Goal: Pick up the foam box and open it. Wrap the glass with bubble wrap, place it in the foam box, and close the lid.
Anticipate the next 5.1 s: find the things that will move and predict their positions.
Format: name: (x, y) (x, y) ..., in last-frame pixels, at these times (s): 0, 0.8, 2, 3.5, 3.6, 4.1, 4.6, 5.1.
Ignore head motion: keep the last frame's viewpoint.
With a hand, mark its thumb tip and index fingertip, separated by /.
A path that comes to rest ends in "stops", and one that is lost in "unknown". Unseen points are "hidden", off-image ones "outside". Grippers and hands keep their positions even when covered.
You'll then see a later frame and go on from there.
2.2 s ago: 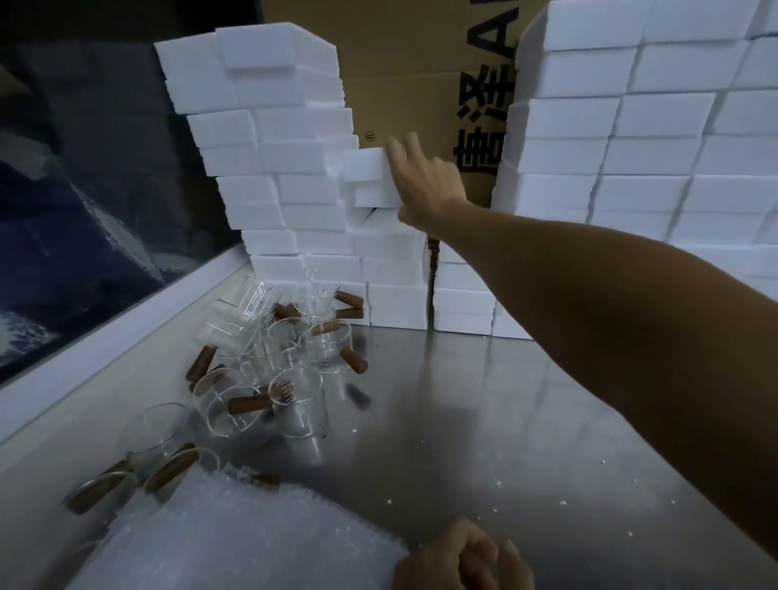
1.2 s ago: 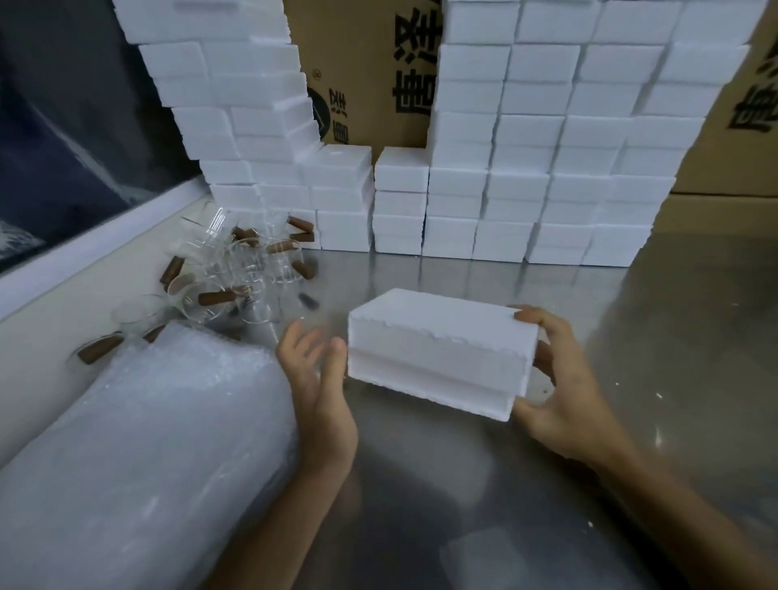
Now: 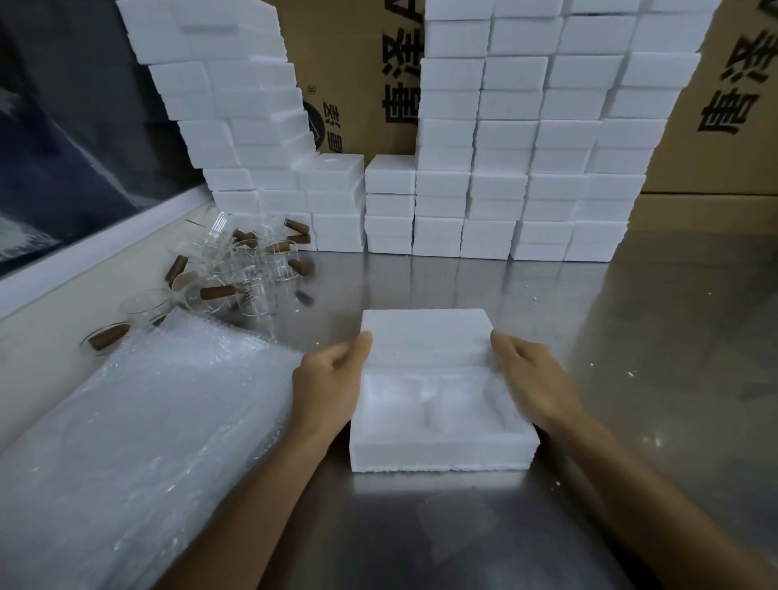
white foam box lid: (427, 339) (410, 347) hidden (387, 356) stops
glass cup with wooden handle: (253, 293) (253, 293) (271, 292) (399, 344) (401, 343) (420, 326) stops
left hand: (365, 333)/(372, 369) (378, 350)/(371, 338) (359, 352)/(361, 369) (404, 371)/(377, 308) (405, 376)/(375, 296) (253, 326)/(224, 331) (232, 352)/(210, 363) (205, 373)/(189, 353)
right hand: (494, 334)/(477, 359) (467, 354)/(469, 335) (262, 293)/(283, 299) (401, 380)/(396, 312) (407, 380)/(400, 316) (420, 376)/(439, 334) (396, 369)/(424, 333) (398, 365)/(424, 331)

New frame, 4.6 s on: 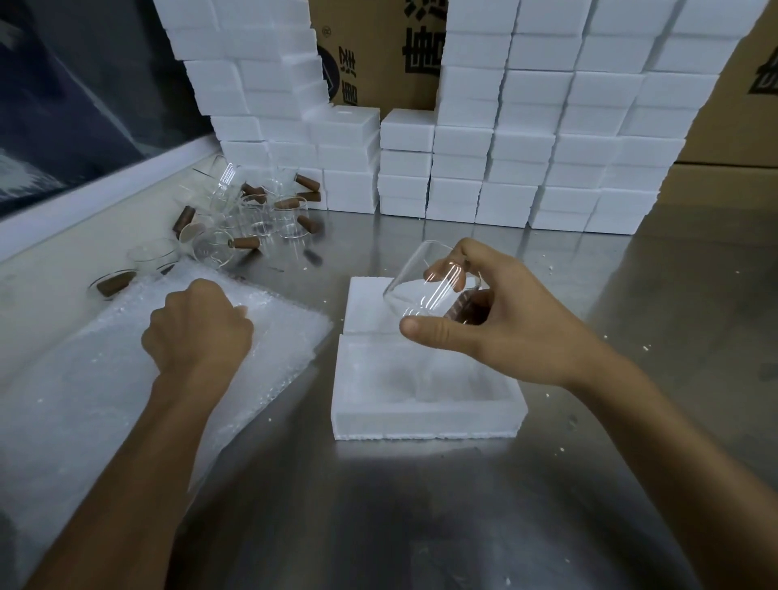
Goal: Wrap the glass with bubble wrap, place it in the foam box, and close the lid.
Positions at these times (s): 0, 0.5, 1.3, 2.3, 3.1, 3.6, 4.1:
glass cup with wooden handle: (425, 283) (426, 281) (427, 280) (444, 254) (436, 256) (427, 291) hidden
bubble wrap sheet: (146, 383) (144, 382) (169, 343) (201, 336) (356, 234) (372, 234) (391, 242)
left hand: (239, 304)/(217, 314) (211, 323)/(196, 303) (286, 300)/(306, 294) (323, 270)/(325, 256) (401, 312)/(416, 231) (389, 314)/(414, 234) (415, 342)/(469, 269)
right hand: (405, 323)/(435, 290) (407, 319)/(436, 288) (409, 321)/(433, 286) (462, 230)/(434, 238) (480, 217)/(411, 260) (420, 266)/(410, 247) (433, 295)/(449, 230)

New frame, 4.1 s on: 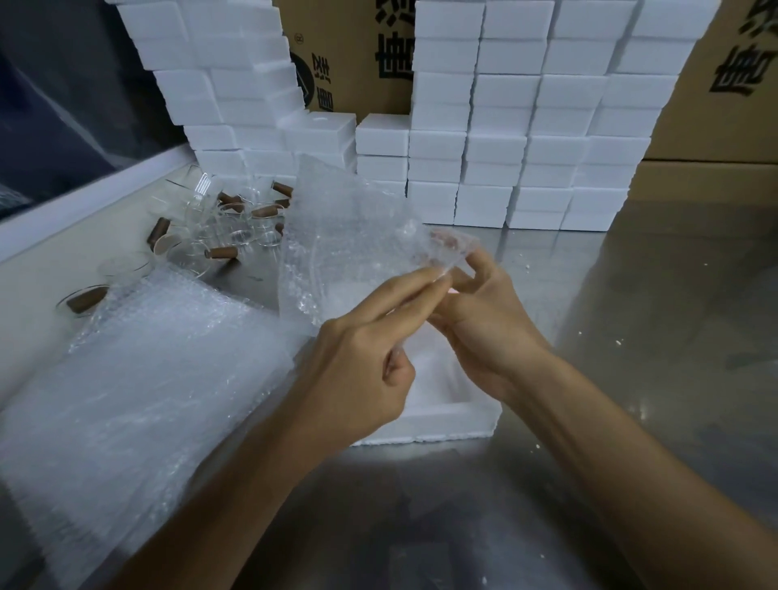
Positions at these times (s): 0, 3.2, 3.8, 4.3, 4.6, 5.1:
glass cup with wooden handle: hidden (348, 312) (358, 287) (353, 312) (319, 291) (372, 292)
bubble wrap sheet: (359, 249) (400, 319) (404, 306) (408, 331) (372, 260) (403, 248)
left hand: (389, 347)/(438, 273) (337, 251)/(353, 254) (311, 245)/(355, 248) (354, 317)/(361, 287) (308, 258)/(324, 236) (363, 277)/(361, 244)
right hand: (405, 300)/(419, 235) (418, 378)/(411, 342) (365, 297)/(395, 230) (376, 323)/(367, 274) (479, 235)/(469, 219) (414, 259)/(411, 260)

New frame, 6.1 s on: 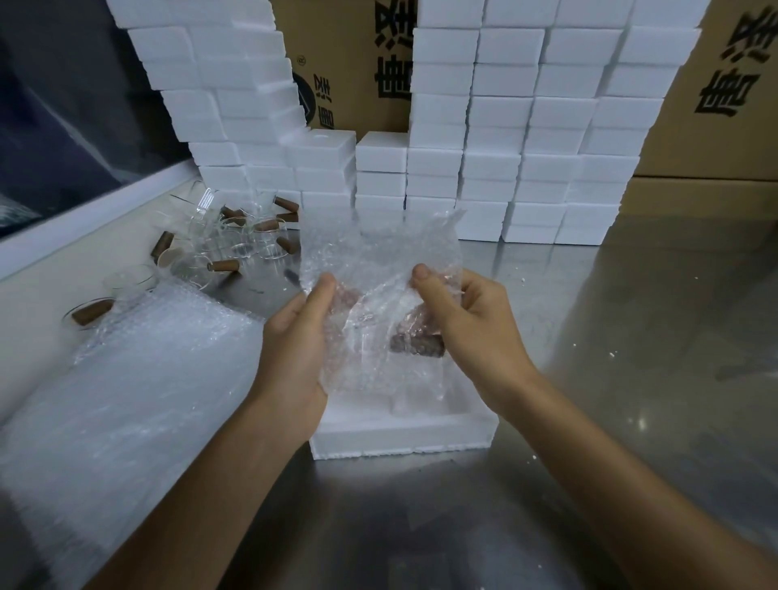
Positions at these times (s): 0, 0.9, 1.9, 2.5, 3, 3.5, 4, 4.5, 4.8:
glass cup with wooden handle: (371, 331) (356, 325) (430, 349) (407, 310) (374, 328) (359, 335) (362, 332) (361, 339) (355, 343)
bubble wrap sheet: (381, 298) (353, 309) (430, 337) (411, 299) (379, 309) (358, 329) (362, 328) (361, 334) (355, 338)
left hand: (334, 274)/(355, 279) (316, 268)/(341, 265) (443, 354)/(430, 365) (439, 324)/(394, 275) (401, 352)/(372, 309) (402, 346)/(351, 291) (409, 352)/(354, 288) (396, 364)/(364, 302) (388, 360)/(357, 304)
right hand: (417, 266)/(419, 300) (391, 288)/(429, 339) (465, 251)/(481, 314) (466, 234)/(472, 295) (390, 291)/(390, 275) (350, 348)/(377, 364) (341, 338)/(354, 303) (346, 342)/(382, 368) (358, 323)/(368, 353)

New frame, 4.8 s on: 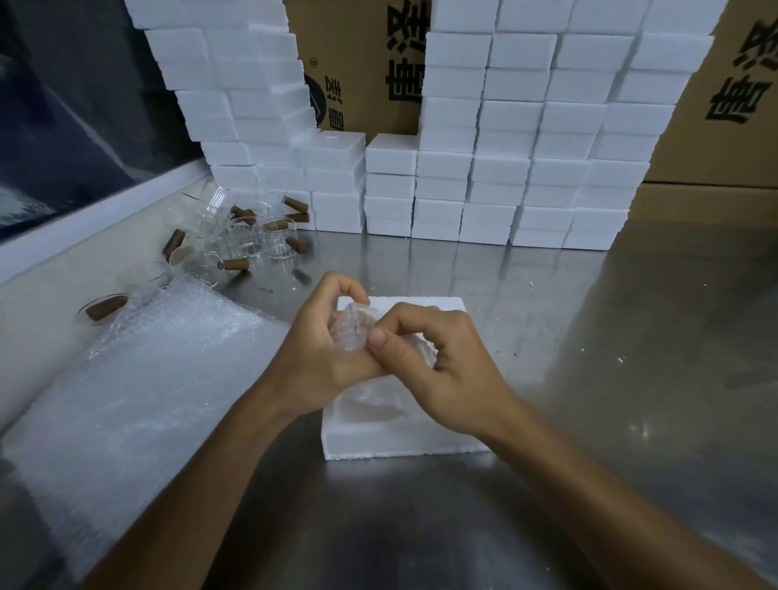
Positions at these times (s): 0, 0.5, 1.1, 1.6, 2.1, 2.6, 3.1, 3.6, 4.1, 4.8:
glass cup with wooden handle: (368, 343) (371, 363) (382, 314) (390, 314) (377, 305) (395, 317) (373, 372) (391, 369) (406, 364) (406, 360)
bubble wrap sheet: (368, 338) (371, 359) (387, 311) (396, 312) (380, 302) (398, 313) (377, 370) (396, 369) (410, 364) (409, 360)
left hand: (401, 360)/(370, 305) (402, 358)/(381, 315) (352, 298)/(403, 295) (376, 313)/(385, 292) (364, 307)/(368, 278) (402, 369)/(372, 305) (378, 411)/(382, 340) (391, 401)/(394, 328) (400, 388)/(391, 323) (398, 367)/(395, 315)
right hand: (372, 323)/(380, 354) (343, 420)/(356, 357) (380, 348)/(397, 278) (397, 325)/(397, 285) (413, 279)/(396, 285) (440, 278)/(426, 299) (412, 344)/(405, 348) (433, 370)/(425, 355) (448, 364)/(440, 353) (464, 343)/(462, 316)

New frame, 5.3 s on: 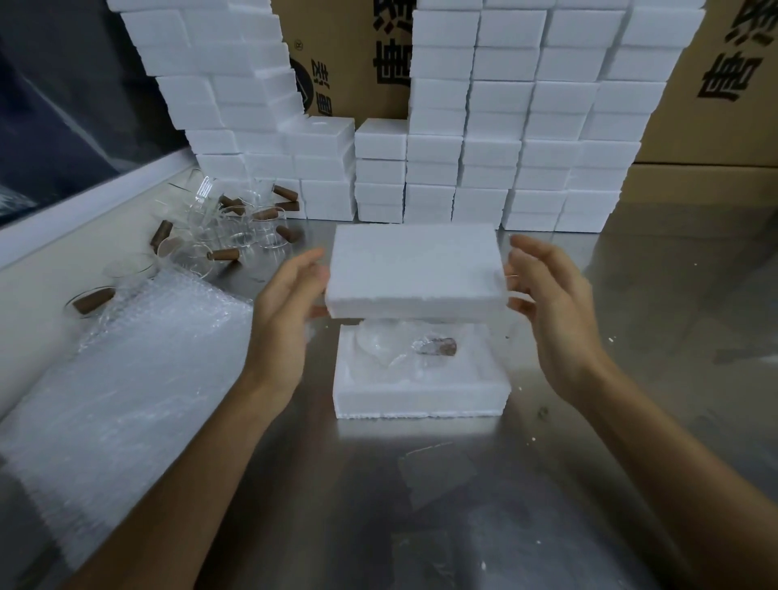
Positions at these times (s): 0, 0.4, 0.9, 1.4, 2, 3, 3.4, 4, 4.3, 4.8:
white foam box base: (419, 375) (419, 375) (419, 375) (419, 375) (426, 411) (438, 417) (439, 417) (440, 418) (437, 421) (409, 351)
white foam box lid: (416, 270) (428, 302) (423, 330) (421, 339) (422, 339) (432, 343) (433, 344) (434, 346) (433, 346) (425, 291)
left hand: (318, 267)/(330, 248) (320, 262)/(337, 248) (347, 283)/(353, 296) (349, 295)/(360, 315) (370, 352)/(355, 292) (374, 395)/(370, 307) (373, 401)/(372, 310) (375, 404)/(372, 313) (373, 403)/(371, 308) (439, 309)/(400, 292)
right hand: (515, 253)/(507, 238) (510, 263)/(497, 270) (482, 287)/(476, 313) (486, 283)/(478, 307) (476, 329)/(470, 293) (486, 335)/(479, 302) (487, 345)/(481, 306) (483, 408)/(482, 309) (484, 412)/(481, 314) (452, 369)/(491, 284)

